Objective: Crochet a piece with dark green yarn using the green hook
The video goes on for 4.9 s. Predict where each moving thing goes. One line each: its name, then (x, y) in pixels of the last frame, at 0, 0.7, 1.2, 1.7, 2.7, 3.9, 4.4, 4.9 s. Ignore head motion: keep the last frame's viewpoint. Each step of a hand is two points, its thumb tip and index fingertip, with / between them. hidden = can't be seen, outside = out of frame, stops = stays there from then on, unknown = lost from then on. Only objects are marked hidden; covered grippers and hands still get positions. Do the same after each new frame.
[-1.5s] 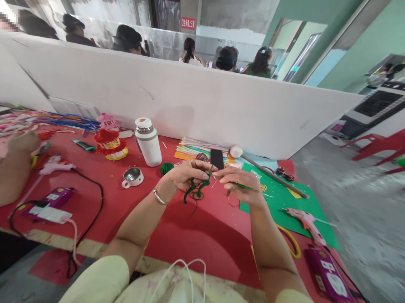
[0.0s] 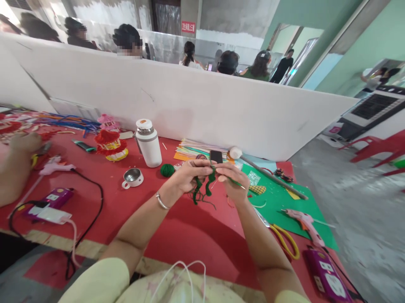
green crochet hook: (233, 181) (239, 179) (237, 179) (230, 180) (230, 175) (233, 174) (227, 156) (226, 154)
dark green crochet piece: (205, 181) (197, 181) (200, 179) (207, 171) (211, 171) (204, 184) (209, 173) (210, 176)
left hand: (213, 171)/(214, 165) (206, 176)/(212, 166) (210, 173)/(213, 162) (212, 169)/(210, 156) (212, 168)/(210, 156) (210, 177)/(215, 165) (211, 166)/(210, 156) (211, 165)/(209, 157)
right hand: (218, 179)/(216, 171) (224, 181)/(218, 177) (221, 179)/(217, 174) (219, 173)/(215, 169) (216, 172)/(213, 167) (228, 171)/(220, 174) (219, 171)/(212, 165) (216, 171)/(212, 169)

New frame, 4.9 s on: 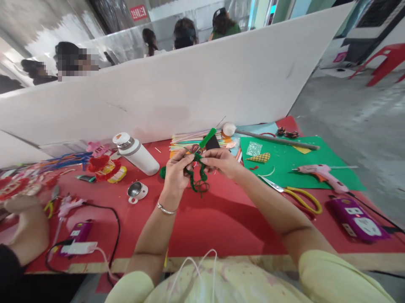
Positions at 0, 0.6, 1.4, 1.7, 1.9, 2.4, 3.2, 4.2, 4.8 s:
green crochet hook: (208, 138) (209, 139) (211, 139) (211, 140) (212, 141) (213, 142) (218, 158) (211, 170) (211, 173)
dark green crochet piece: (199, 167) (200, 166) (200, 166) (201, 166) (201, 166) (201, 166) (193, 168) (192, 163) (190, 170)
right hand: (202, 160)/(200, 159) (202, 159)/(202, 159) (203, 158)/(202, 161) (203, 158)/(203, 161) (203, 158)/(203, 162) (202, 158)/(203, 163) (203, 156)/(200, 158) (201, 168)/(196, 163) (201, 169)/(195, 161)

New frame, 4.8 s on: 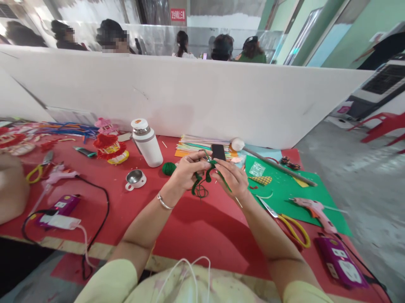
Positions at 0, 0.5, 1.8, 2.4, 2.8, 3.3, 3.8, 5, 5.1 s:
green crochet hook: (224, 181) (237, 178) (223, 180) (233, 182) (238, 181) (244, 181) (226, 180) (242, 179) (242, 179)
dark green crochet piece: (204, 173) (200, 181) (206, 168) (202, 180) (199, 179) (198, 180) (205, 168) (200, 178) (200, 177)
left hand: (212, 165)/(212, 154) (207, 173)/(210, 165) (212, 164)/(210, 160) (211, 169)/(214, 161) (210, 169)/(212, 161) (207, 174)/(211, 171) (213, 166)/(212, 160) (208, 172)/(211, 166) (209, 171)/(211, 166)
right hand: (214, 175)/(214, 165) (222, 180)/(215, 176) (214, 173)/(212, 164) (215, 181)/(217, 170) (221, 182)/(217, 172) (232, 188)/(224, 179) (213, 174)/(211, 166) (226, 182)/(219, 176) (226, 183)/(220, 176)

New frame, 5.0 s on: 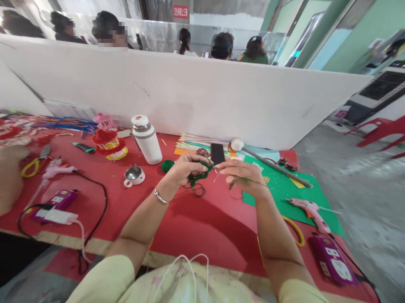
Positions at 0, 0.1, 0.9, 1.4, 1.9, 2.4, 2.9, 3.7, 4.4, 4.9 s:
green crochet hook: (242, 178) (242, 177) (234, 180) (232, 181) (228, 182) (220, 183) (227, 181) (236, 177) (242, 175) (242, 174)
left hand: (208, 170)/(211, 164) (209, 169)/(211, 164) (214, 166)/(214, 158) (212, 162)/(210, 155) (213, 162)/(212, 155) (213, 161)/(210, 158) (209, 165)/(212, 158) (206, 167)/(211, 160) (209, 171)/(214, 165) (210, 171)/(215, 164)
right hand: (226, 180)/(219, 174) (225, 181)/(219, 174) (218, 179)/(215, 170) (217, 180)/(215, 170) (215, 177)/(214, 169) (210, 174)/(207, 168) (212, 179)/(212, 173) (221, 183)/(216, 173) (229, 177)/(222, 174) (229, 175)/(222, 172)

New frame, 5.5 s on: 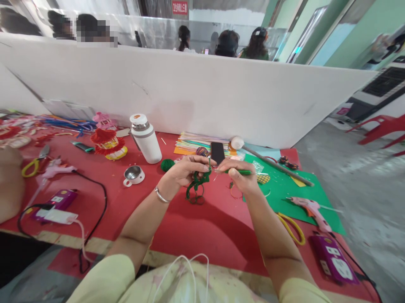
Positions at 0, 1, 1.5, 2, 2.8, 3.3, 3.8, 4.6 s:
green crochet hook: (239, 172) (236, 166) (236, 167) (235, 166) (225, 173) (231, 166) (233, 165) (235, 165)
dark green crochet piece: (198, 179) (198, 176) (199, 176) (201, 176) (203, 165) (202, 172) stops
left hand: (210, 170)/(214, 164) (209, 164)/(211, 158) (210, 165)/(211, 158) (211, 165)/(212, 157) (211, 161)/(209, 155) (208, 166)/(209, 156) stops
right hand: (228, 171)/(220, 171) (229, 159)/(223, 163) (228, 159)/(222, 163) (227, 160)/(221, 159) (215, 168)/(210, 160) (227, 163)/(219, 161) stops

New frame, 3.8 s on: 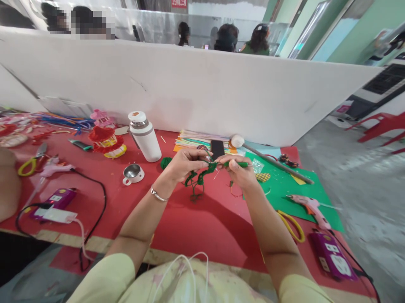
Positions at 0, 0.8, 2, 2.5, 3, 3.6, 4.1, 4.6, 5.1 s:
green crochet hook: (234, 164) (236, 163) (239, 163) (230, 149) (229, 149) (230, 151) stops
dark green crochet piece: (202, 173) (205, 173) (213, 173) (213, 164) stops
left hand: (210, 165)/(212, 156) (211, 165)/(213, 155) (215, 163)/(215, 159) (212, 154)/(208, 152) (211, 153)/(207, 152) (213, 154)/(209, 151) stops
right hand: (229, 162)/(222, 162) (230, 161)/(222, 161) (225, 159)/(218, 160) (216, 165)/(213, 162) (219, 162)/(214, 162) (221, 162)/(216, 161) (222, 164)/(217, 161) (220, 162)/(217, 162) (220, 161)/(216, 162)

